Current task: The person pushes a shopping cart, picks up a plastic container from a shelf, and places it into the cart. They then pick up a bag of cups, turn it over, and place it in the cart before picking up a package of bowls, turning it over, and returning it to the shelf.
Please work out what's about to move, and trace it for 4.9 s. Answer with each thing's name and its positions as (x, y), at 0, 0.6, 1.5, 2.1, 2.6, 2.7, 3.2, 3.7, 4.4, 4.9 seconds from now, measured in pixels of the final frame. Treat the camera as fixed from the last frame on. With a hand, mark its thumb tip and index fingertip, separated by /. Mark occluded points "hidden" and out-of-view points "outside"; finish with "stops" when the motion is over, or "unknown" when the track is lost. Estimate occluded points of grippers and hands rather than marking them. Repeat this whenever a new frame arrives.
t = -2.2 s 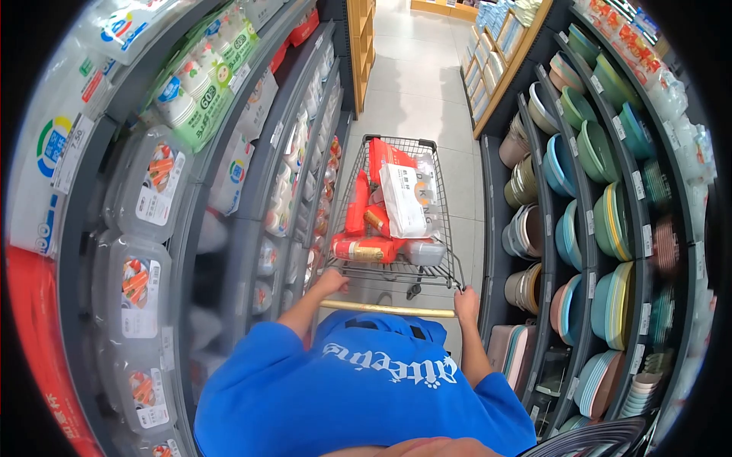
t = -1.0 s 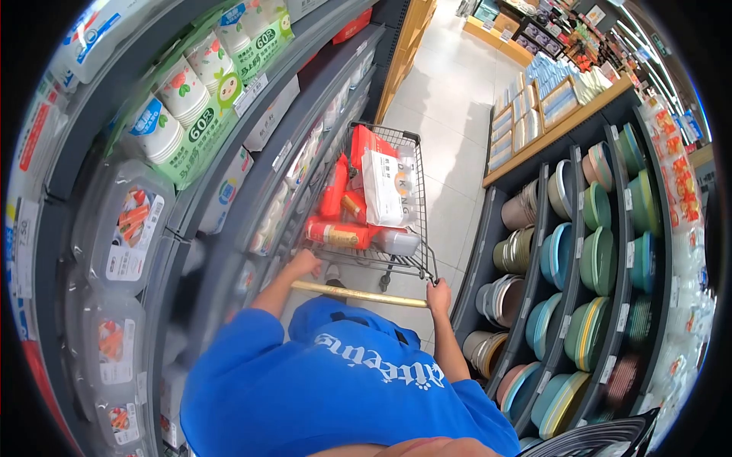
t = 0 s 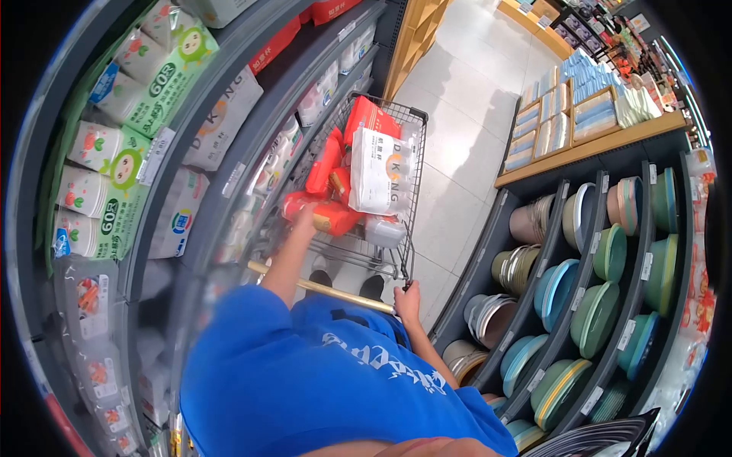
wire shopping cart: (361, 203) (363, 204) (346, 202) (321, 307) stops
red pack of paper cups: (320, 214) (320, 213) (304, 212) (317, 204) (338, 224) (345, 225) (394, 213) (397, 210) (374, 210) (368, 200)
left hand: (314, 202)/(311, 203) (326, 206)/(296, 220) (310, 214)/(274, 202) (248, 268)/(232, 200) (266, 275)/(245, 203) (268, 276)/(248, 203) (299, 271)/(278, 195) (318, 273)/(286, 195) (322, 251)/(296, 197) (338, 262)/(331, 229)
right hand: (397, 288)/(407, 284) (403, 281)/(405, 280) (399, 279)/(402, 277) (419, 252)/(401, 231) (419, 272)/(417, 240) (426, 277)/(424, 241) (454, 297)/(462, 251) (459, 293)/(463, 251) (385, 314)/(437, 255) (305, 317)/(382, 301)

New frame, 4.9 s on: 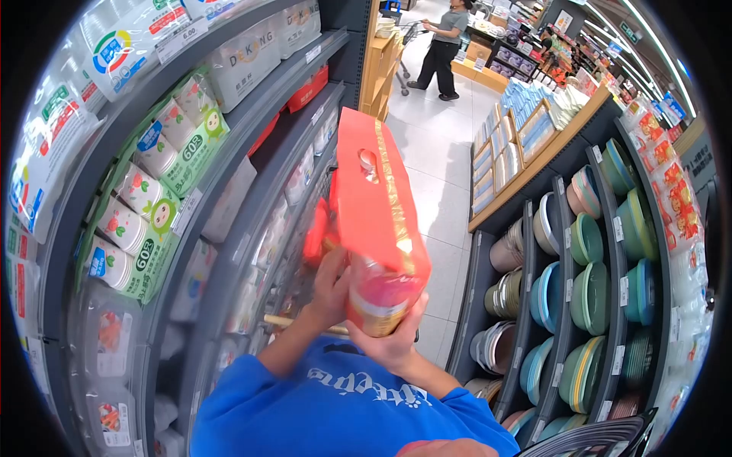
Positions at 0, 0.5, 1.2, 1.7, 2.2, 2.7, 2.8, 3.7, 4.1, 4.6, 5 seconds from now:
red pack of paper cups: (380, 223) (364, 208) (351, 244) (370, 245) (390, 226) (386, 225) (384, 226) (377, 227) stops
left hand: (362, 283)/(356, 253) (360, 296)/(342, 248) (283, 262)/(301, 243) (294, 253)/(308, 233) (330, 280)/(318, 225) (326, 281)/(314, 227) (325, 281)/(312, 228) (316, 284)/(305, 233) stops
right hand: (349, 320)/(408, 281) (354, 299)/(374, 269) (452, 253)/(448, 234) (449, 265)/(440, 242) (467, 264)/(461, 237) (466, 261)/(458, 233) (465, 262)/(456, 233) (459, 263)/(452, 230) stops

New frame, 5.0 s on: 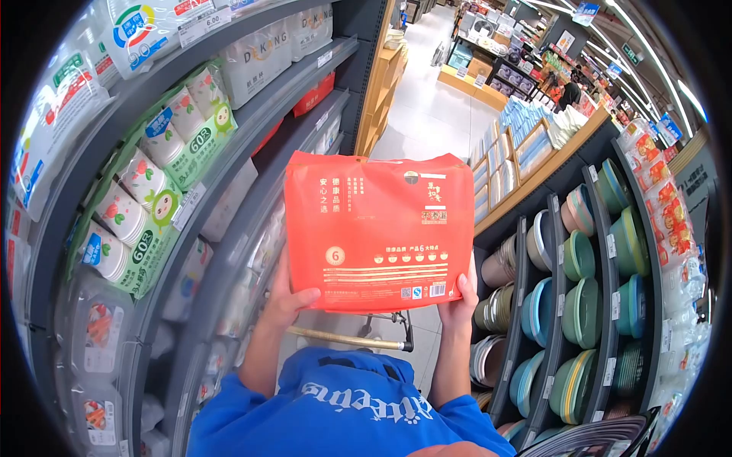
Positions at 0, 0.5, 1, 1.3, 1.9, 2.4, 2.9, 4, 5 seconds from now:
red pack of paper cups: (380, 233) (374, 232) (368, 230) (364, 229) (359, 226) (363, 226) (399, 256) (350, 261) (185, 297)
right hand: (464, 276)/(457, 240) (455, 274)/(451, 241) (448, 270)/(442, 239) (444, 265)/(437, 234) (438, 261)/(431, 231) (448, 262)/(438, 232) (426, 264)/(392, 247) (409, 256)/(409, 242) (331, 303)/(328, 283)

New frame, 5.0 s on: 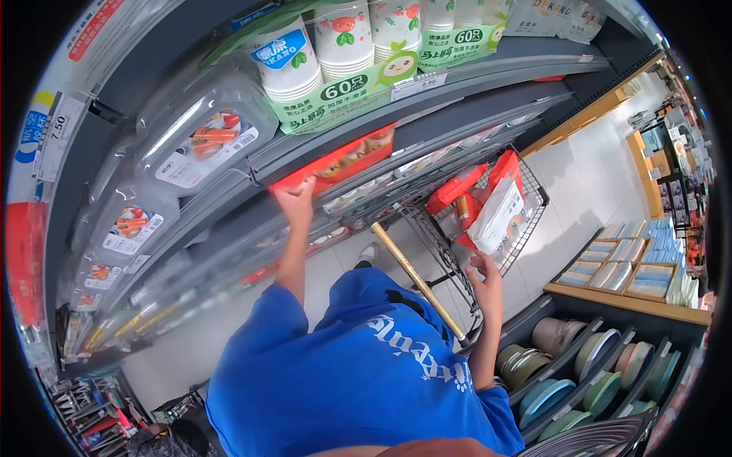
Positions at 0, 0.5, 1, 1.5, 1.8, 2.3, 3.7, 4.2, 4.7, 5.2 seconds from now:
wire shopping cart: (463, 234) (463, 233) (471, 229) (494, 226) (503, 220) (524, 212) (541, 206) (521, 211) (499, 235) (469, 276)
left hand: (310, 179)/(291, 177) (337, 187)/(291, 179) (413, 249)/(409, 243) (432, 244)/(427, 237) (446, 242)/(440, 234) (475, 234)/(467, 227) (489, 219)/(481, 217) (460, 240)/(461, 230) (422, 262)/(432, 251) (380, 287)/(383, 280)
right hand: (467, 270)/(478, 252) (479, 314)/(490, 317) (468, 324)/(479, 323) (482, 321)/(483, 322) (496, 315)/(497, 318) (518, 306)/(517, 309) (531, 289)/(533, 290) (515, 304)/(515, 307) (492, 331)/(492, 333) (456, 358)/(459, 357)

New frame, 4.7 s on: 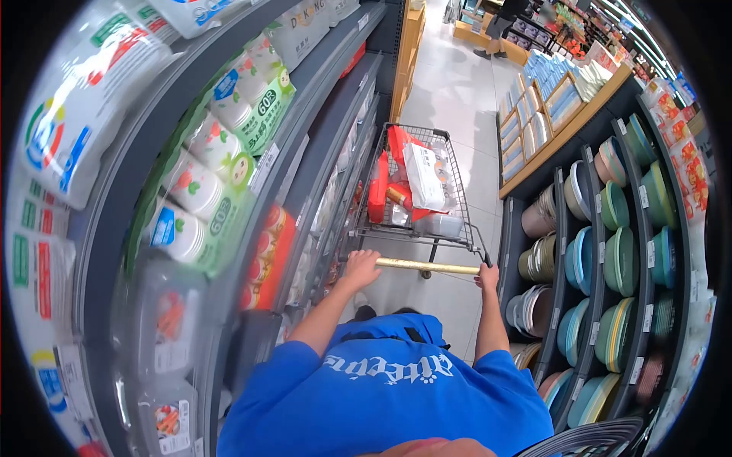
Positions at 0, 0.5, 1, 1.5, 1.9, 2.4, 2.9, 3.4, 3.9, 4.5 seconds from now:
wire shopping cart: (414, 201) (419, 246) (412, 292) (405, 332) (384, 364) (366, 388) (366, 379) (367, 357) (375, 343) (383, 401)
white DEKANG pack of plastic cups: (426, 177) (426, 177) (426, 177) (426, 177) (426, 177) (426, 177) (426, 177) (390, 309) (388, 293) (386, 333)
left hand: (379, 270)/(378, 257) (370, 313)/(367, 307) (363, 370)/(360, 365) (353, 403)/(351, 396) (340, 424)/(338, 417) (332, 444)/(322, 435) (325, 437)/(319, 432) (324, 428)/(323, 426) (332, 420)/(330, 418) (335, 416)/(335, 398)
right hand: (482, 264)/(485, 265) (476, 308)/(480, 304) (468, 351)/(476, 347) outside unknown

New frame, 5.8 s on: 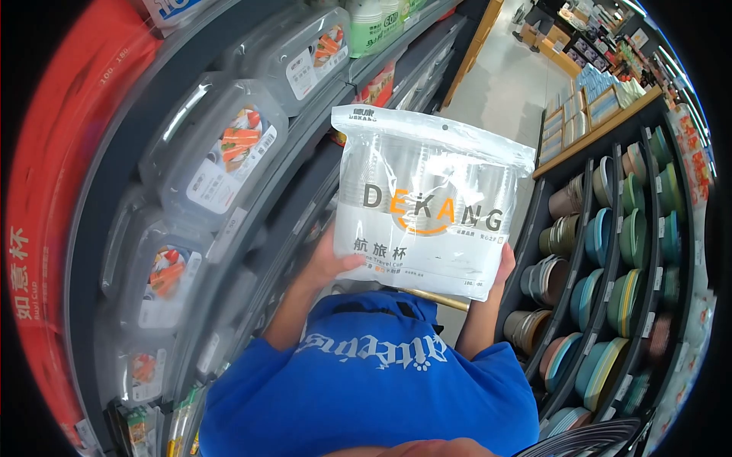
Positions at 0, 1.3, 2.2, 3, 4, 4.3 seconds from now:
wire shopping cart: (417, 295) (428, 217) (426, 198) (460, 165) (481, 138) (482, 123)
left hand: (362, 259)/(361, 213) (369, 289)/(371, 268) (364, 265)/(361, 263) (393, 217)/(390, 212) (427, 183)/(424, 179) (436, 161)/(433, 159)
right hand: (507, 245)/(483, 218) (436, 236)/(430, 238) (479, 294)/(479, 295) (497, 236)/(502, 241) (520, 209)/(521, 208) (522, 194)/(522, 193)

